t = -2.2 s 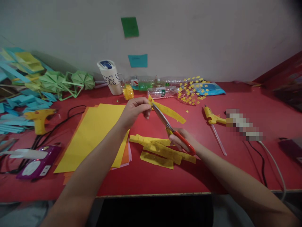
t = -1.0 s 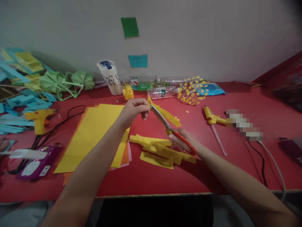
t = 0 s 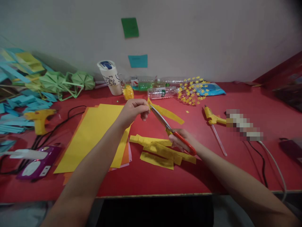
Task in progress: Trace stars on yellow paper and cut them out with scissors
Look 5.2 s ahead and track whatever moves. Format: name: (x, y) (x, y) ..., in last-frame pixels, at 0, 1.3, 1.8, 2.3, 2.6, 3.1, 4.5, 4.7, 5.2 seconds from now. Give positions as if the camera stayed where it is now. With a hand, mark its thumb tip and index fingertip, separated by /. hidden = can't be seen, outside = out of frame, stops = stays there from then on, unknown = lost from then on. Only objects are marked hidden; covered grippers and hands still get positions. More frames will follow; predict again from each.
red-handled scissors: (171, 130) (171, 129) (171, 129) (171, 129) (171, 129) (171, 129) (175, 121) (184, 115) (180, 117)
yellow paper strip with star cutout: (167, 113) (171, 102) (165, 97) (167, 98) (168, 98) (165, 113) (169, 138) (175, 129) (173, 130)
small yellow paper star: hidden hidden hidden hidden hidden hidden hidden (157, 116) (155, 122)
left hand: (149, 109)/(148, 113) (152, 109)/(150, 115) (154, 107)/(151, 115) (154, 108)/(152, 115) (154, 108)/(152, 115) (154, 108)/(152, 115) (163, 119)/(158, 124) (159, 118)/(156, 122) (153, 123)/(153, 125)

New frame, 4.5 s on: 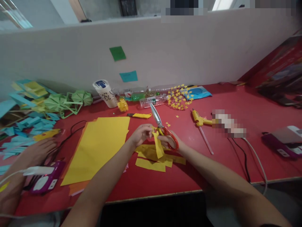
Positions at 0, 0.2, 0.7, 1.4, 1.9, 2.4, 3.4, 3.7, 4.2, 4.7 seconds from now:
red-handled scissors: (163, 128) (170, 123) (167, 124) (158, 128) (158, 138) (157, 142) stops
yellow paper strip with star cutout: (159, 144) (164, 135) (162, 136) (148, 137) (135, 128) (139, 129) stops
left hand: (152, 128)/(148, 133) (150, 126)/(147, 130) (147, 130)/(147, 132) (152, 134)/(148, 134) (136, 126)/(137, 129) (141, 129)/(141, 132) stops
right hand: (155, 137)/(163, 138) (160, 132)/(169, 133) (158, 131)/(168, 135) (150, 133)/(158, 135) (153, 147)/(162, 147) (151, 150)/(163, 152) stops

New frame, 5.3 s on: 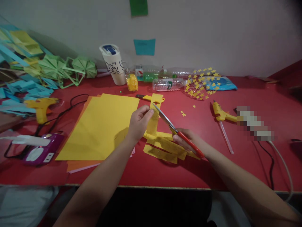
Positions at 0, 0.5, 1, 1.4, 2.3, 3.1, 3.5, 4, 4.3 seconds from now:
yellow paper strip with star cutout: (154, 116) (161, 117) (161, 117) (162, 117) (153, 117) (156, 110) (148, 104) (147, 107) (147, 107)
left hand: (155, 110)/(149, 120) (158, 114)/(158, 122) (158, 114)/(159, 123) (158, 114)/(159, 124) (152, 111)/(146, 119) (172, 129)/(165, 122) (153, 106)/(156, 116) (151, 108)/(152, 116) (150, 108)/(153, 117)

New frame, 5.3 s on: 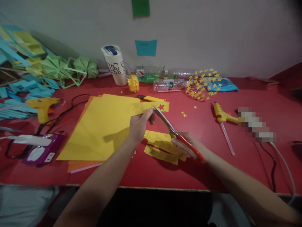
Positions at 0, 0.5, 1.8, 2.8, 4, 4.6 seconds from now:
yellow paper strip with star cutout: (148, 107) (148, 106) (151, 106) (149, 112) (148, 113) (151, 114)
left hand: (152, 109)/(153, 116) (153, 109)/(154, 116) (146, 104)/(150, 104) (151, 111)/(147, 114) (149, 111)/(146, 114) (153, 108)/(148, 114)

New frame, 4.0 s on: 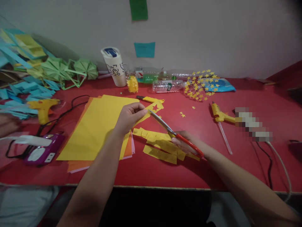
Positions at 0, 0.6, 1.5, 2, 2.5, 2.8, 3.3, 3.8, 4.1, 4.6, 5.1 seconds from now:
red-handled scissors: (173, 132) (172, 131) (173, 131) (173, 131) (173, 131) (173, 131) (174, 131) (174, 131) (174, 130) (179, 125) (174, 127)
yellow paper strip with star cutout: (147, 113) (150, 114) (150, 114) (150, 114) (150, 114) (149, 114) (148, 114) (148, 116) (148, 116) (157, 110) (150, 107)
left hand: (148, 111)/(145, 114) (152, 109)/(147, 114) (153, 109)/(147, 115) (153, 109)/(147, 115) (152, 110)/(147, 115) (152, 110)/(147, 114) (150, 110)/(148, 113) (152, 113)/(149, 115) (152, 112)/(149, 115) (167, 131)/(162, 130) (153, 108)/(154, 120)
right hand: (167, 141)/(180, 144) (166, 140)/(176, 144) (166, 138)/(176, 144) (166, 139)/(176, 143) (166, 138)/(176, 143) (166, 138)/(178, 142) (168, 138)/(180, 142) (168, 139)/(180, 141) (168, 137)/(179, 142) (179, 129)/(179, 142) (170, 135)/(177, 141)

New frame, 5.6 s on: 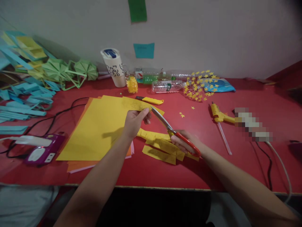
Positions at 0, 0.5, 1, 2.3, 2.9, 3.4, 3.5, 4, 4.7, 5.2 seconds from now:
yellow paper strip with star cutout: (143, 106) (141, 105) (139, 103) (140, 99) (144, 109) (146, 111) (147, 111) (147, 111) (146, 111) (141, 100)
left hand: (149, 108)/(150, 117) (148, 109)/(149, 118) (148, 111)/(146, 118) (147, 110)/(145, 112) (147, 110)/(146, 118) (151, 111)/(149, 121) (151, 111)/(149, 121) (150, 111)/(150, 121) (150, 112)/(149, 121) (148, 111)/(146, 114)

